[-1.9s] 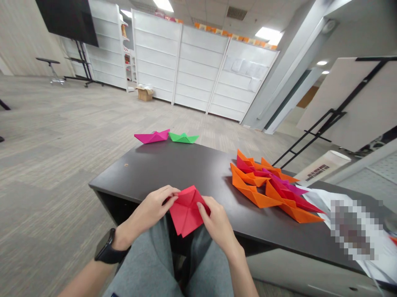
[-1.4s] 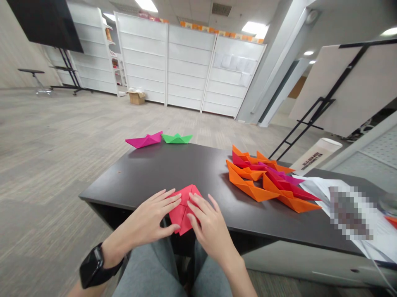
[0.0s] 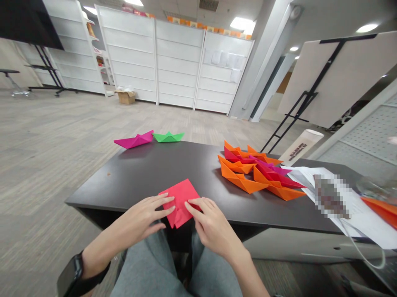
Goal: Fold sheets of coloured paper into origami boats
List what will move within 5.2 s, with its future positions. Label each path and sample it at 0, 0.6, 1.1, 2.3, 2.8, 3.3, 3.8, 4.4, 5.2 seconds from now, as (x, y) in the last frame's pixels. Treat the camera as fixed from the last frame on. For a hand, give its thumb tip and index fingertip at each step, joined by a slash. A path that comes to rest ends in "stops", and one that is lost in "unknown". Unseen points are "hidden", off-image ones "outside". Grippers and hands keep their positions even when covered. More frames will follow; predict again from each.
red origami paper: (180, 202) (182, 194) (186, 187) (185, 191) (176, 199) (175, 198) (177, 201) (179, 206) (188, 164)
left hand: (162, 222)/(176, 211) (169, 200)/(172, 197) (177, 209)/(184, 193) (180, 208)/(178, 207) (160, 200)/(165, 194) (158, 209)/(174, 203) (157, 242)/(179, 216) (171, 208)/(175, 197) (183, 159)/(183, 156)
right hand: (198, 219)/(183, 208) (195, 194)/(189, 193) (195, 183)/(191, 185) (194, 200)/(189, 200) (192, 200)/(189, 188) (192, 210)/(175, 198) (190, 222)/(174, 209) (191, 201)/(186, 192) (195, 157)/(189, 157)

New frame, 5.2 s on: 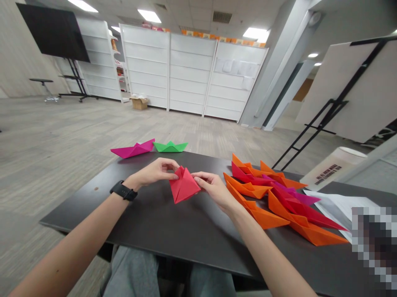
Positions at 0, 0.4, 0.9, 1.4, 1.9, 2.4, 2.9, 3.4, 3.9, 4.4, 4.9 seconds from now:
red origami paper: (184, 186) (182, 188) (181, 189) (182, 188) (185, 187) (187, 179) (191, 171) (191, 168) (191, 167) (191, 166) (192, 169)
left hand: (179, 178)/(180, 174) (178, 181)/(179, 177) (178, 181)/(178, 177) (178, 174)/(180, 172) (178, 176)/(179, 173) (176, 171)/(177, 170) (176, 168)/(174, 164) (177, 166)/(175, 157) (179, 166)/(168, 156) (182, 169)/(182, 165) (185, 171)/(185, 167)
right hand: (193, 178)/(186, 176) (190, 183)/(183, 183) (190, 186)/(183, 184) (197, 180)/(192, 182) (200, 176)/(197, 178) (201, 173)/(198, 172) (204, 170)/(204, 172) (205, 170)/(208, 173) (206, 170)/(217, 167) (205, 170)/(207, 170) (196, 172)/(195, 170)

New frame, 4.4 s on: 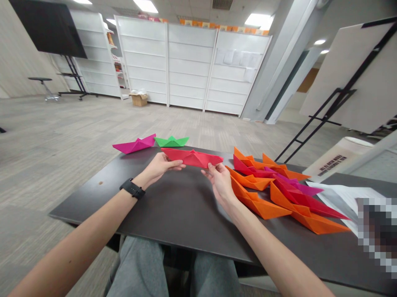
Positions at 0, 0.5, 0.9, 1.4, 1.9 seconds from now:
left hand: (184, 163)/(184, 159) (187, 164)/(187, 161) (183, 158)/(183, 161) (184, 162)/(182, 165) (179, 154)/(175, 160)
right hand: (207, 163)/(209, 164) (198, 165)/(197, 164) (209, 162)/(209, 168) (216, 160)/(214, 166) (223, 159)/(220, 163)

